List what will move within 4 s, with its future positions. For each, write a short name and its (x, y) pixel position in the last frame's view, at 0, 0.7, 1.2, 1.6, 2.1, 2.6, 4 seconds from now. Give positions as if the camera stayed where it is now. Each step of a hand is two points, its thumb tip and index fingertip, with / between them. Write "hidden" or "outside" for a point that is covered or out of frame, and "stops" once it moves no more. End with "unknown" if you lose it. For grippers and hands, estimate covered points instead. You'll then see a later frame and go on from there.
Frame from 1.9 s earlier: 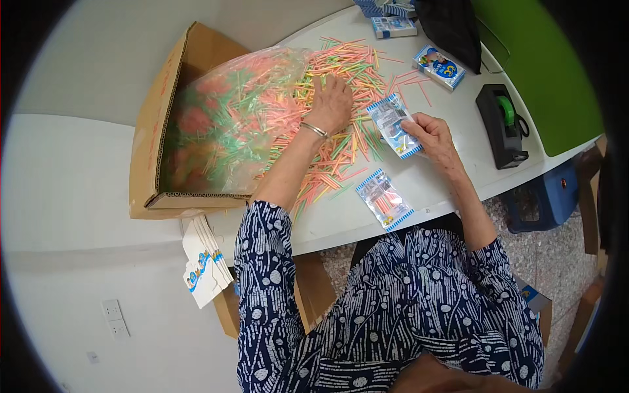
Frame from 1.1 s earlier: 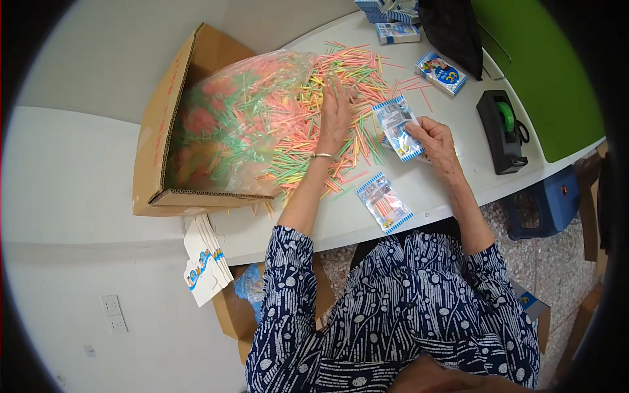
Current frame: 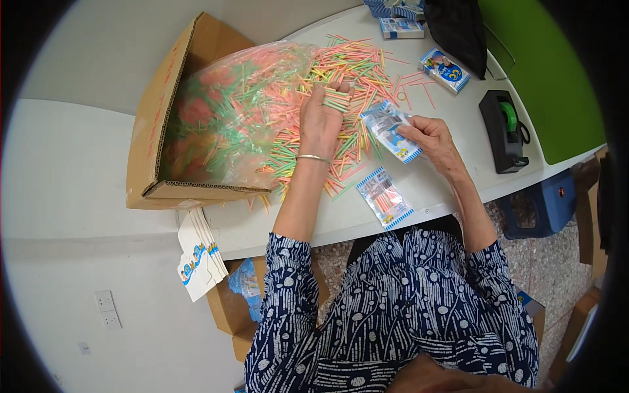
blue-edged clear packet: (391, 131) (383, 140) (373, 142) (369, 137) (366, 136) (377, 177) (382, 187)
bunch of colorful candy straws: (336, 99) (344, 117) (356, 123) (366, 135) (367, 140) (380, 181) (384, 190)
left hand: (319, 84)/(328, 83) (342, 102)/(360, 110) (335, 99)/(344, 91) (355, 114)/(356, 103) (358, 122)/(349, 106) (374, 166)/(367, 149) (403, 121)/(402, 114)
right hand: (402, 126)/(400, 132) (394, 144)/(387, 150) (384, 138)/(374, 140) (374, 131)/(366, 131) (372, 128)/(373, 140) (385, 109)/(388, 109) (427, 123)/(430, 120)

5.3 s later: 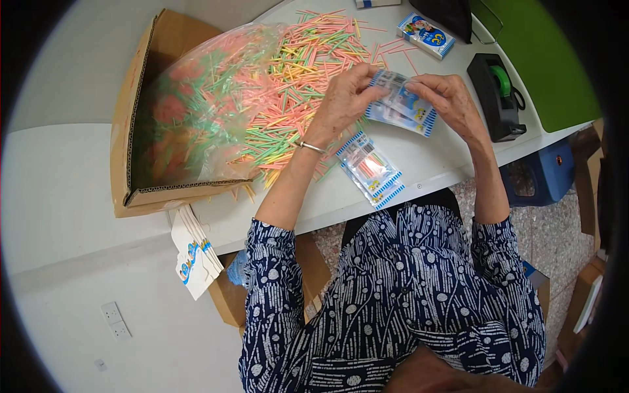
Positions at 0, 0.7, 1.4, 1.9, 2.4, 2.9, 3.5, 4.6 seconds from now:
blue-edged clear packet: (401, 97) (399, 108) (400, 95) (399, 96) (399, 95) (397, 94) (367, 103) (355, 98)
bunch of colorful candy straws: hidden hidden hidden hidden hidden (305, 76) (306, 77) (312, 90)
left hand: (386, 91)/(384, 79) (381, 88)/(384, 85) (344, 124)/(363, 108) (339, 124)/(352, 108) (329, 98)/(332, 88) (301, 60)/(308, 66) (300, 61)/(303, 61) (298, 77)/(301, 73)
right hand: (411, 92)/(413, 93) (404, 98)/(405, 101) (407, 91)/(413, 105) (406, 92)/(413, 106) (407, 90)/(414, 105) (406, 89)/(425, 104) (373, 100)/(372, 111) (363, 89)/(359, 97)

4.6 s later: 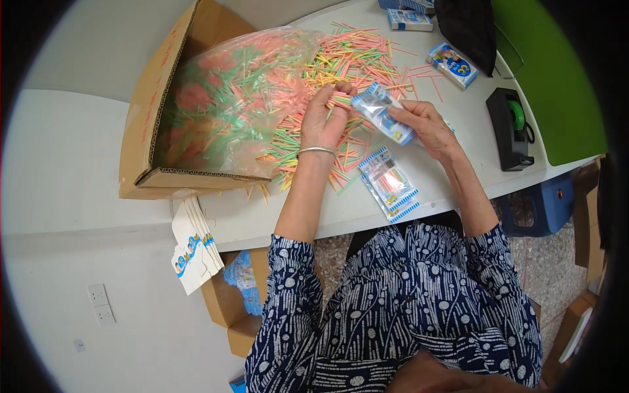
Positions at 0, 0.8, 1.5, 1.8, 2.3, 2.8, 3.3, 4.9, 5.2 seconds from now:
blue-edged clear packet: (384, 114) (385, 94) (374, 96) (377, 126) (383, 133) (383, 136) (384, 140) (379, 126) (403, 119)
bunch of colorful candy straws: (341, 100) (358, 98) (341, 101) (331, 88) (351, 99) (355, 104) (359, 113) (384, 130) (406, 125)
left hand: (330, 86)/(333, 83) (356, 84)/(348, 74) (333, 78)/(331, 72) (319, 63)/(317, 54) (352, 76)/(348, 61) (354, 91)/(348, 77) (348, 103)/(339, 91) (373, 104)/(370, 85) (370, 116)/(367, 97)
right hand: (393, 107)/(386, 114) (383, 93)/(371, 88) (380, 97)/(373, 93) (386, 124)/(377, 127) (391, 132)/(382, 141) (392, 131)/(381, 137) (388, 134)/(378, 141) (378, 138)/(380, 139) (400, 127)/(397, 128)

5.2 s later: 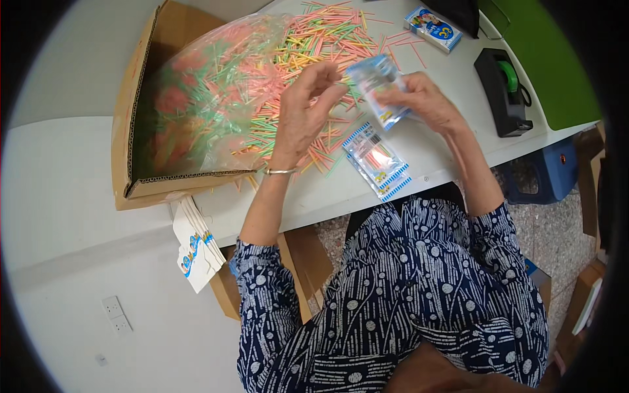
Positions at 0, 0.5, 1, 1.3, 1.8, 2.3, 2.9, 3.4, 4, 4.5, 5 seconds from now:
blue-edged clear packet: (379, 91) (395, 86) (379, 104) (374, 112) (374, 128) (377, 155) stops
blue-edged clear packet: (410, 90) (410, 90) (410, 90) (410, 90) (410, 90) (402, 95) (403, 98) (396, 126) (393, 128) (395, 93) (393, 89)
bunch of colorful candy straws: (382, 97) (398, 91) (378, 109) (374, 118) (376, 137) (378, 159) stops
pink candy straw: hidden hidden (320, 60) (351, 74) hidden hidden hidden hidden hidden hidden hidden
left hand: (344, 93)/(339, 73) (341, 123)/(340, 119) (321, 55)/(309, 41) (349, 69)/(340, 55) (371, 118)/(371, 111) (367, 144)/(354, 118) (381, 94)/(381, 85) (374, 121)/(376, 108) (374, 112)/(374, 105) (337, 94)/(340, 64) (340, 73)/(338, 55)
right hand: (379, 100)/(377, 101) (392, 90)/(388, 94) (381, 105)/(383, 116) (375, 114)/(377, 124) (379, 128)/(378, 134) (412, 94)/(416, 81) (408, 102)/(414, 92) (410, 123)/(421, 120) (399, 121)/(405, 123) (401, 92)/(404, 104) (400, 89)/(405, 104)

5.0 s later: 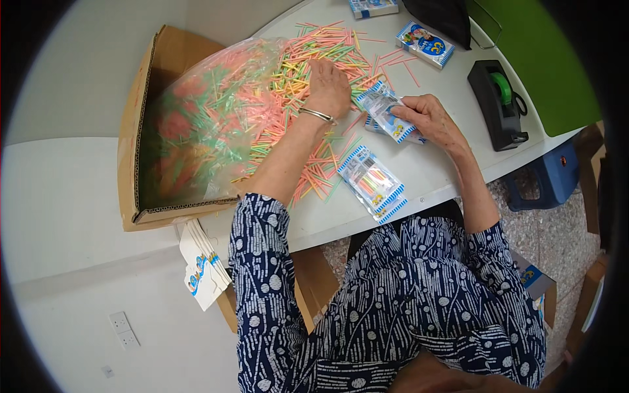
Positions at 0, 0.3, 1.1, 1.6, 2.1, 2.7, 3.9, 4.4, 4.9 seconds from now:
blue-edged clear packet: (387, 111) (389, 108) (342, 61) (332, 65) (325, 64) (348, 102) (364, 123) (363, 127) (352, 116)
bunch of colorful candy straws: hidden hidden (315, 89) (310, 95) (291, 88) (284, 87) (319, 94) (332, 99) (355, 119)
left hand: (337, 94)/(335, 76) (344, 88)/(338, 73) (311, 73)/(322, 67) (311, 80)/(316, 75) (296, 78)/(299, 77) (270, 72)/(290, 69) (312, 76)/(342, 82) (340, 97)/(343, 80) (345, 105)/(338, 82)
right hand: (395, 110)/(401, 124) (395, 108)/(398, 120) (341, 64)/(331, 65) (333, 67)/(323, 65) (330, 64)/(324, 63) (356, 104)/(354, 107) (372, 126)/(365, 131) (370, 119)/(361, 124) (361, 109)/(348, 111)

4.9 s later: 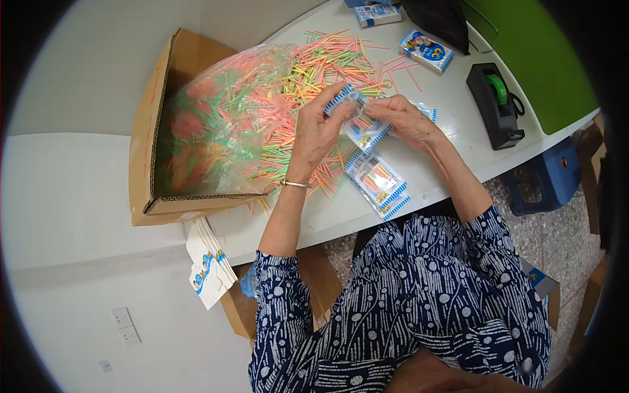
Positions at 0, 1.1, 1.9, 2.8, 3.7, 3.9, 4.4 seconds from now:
blue-edged clear packet: (358, 118) (366, 154) (372, 165) stops
blue-edged clear packet: (404, 122) (404, 122) (392, 114) (385, 130) stops
bunch of colorful candy straws: (361, 121) (368, 159) (373, 165) stops
left hand: (351, 107)/(344, 87) (365, 139)/(361, 125) (375, 117)/(375, 110) (365, 121)/(365, 116) (360, 89)/(375, 66) (364, 80)/(369, 67) (351, 76)/(352, 70)
right hand: (366, 112)/(354, 114) (396, 105)/(398, 100) (398, 120)/(397, 110) (390, 127)/(399, 127) stops

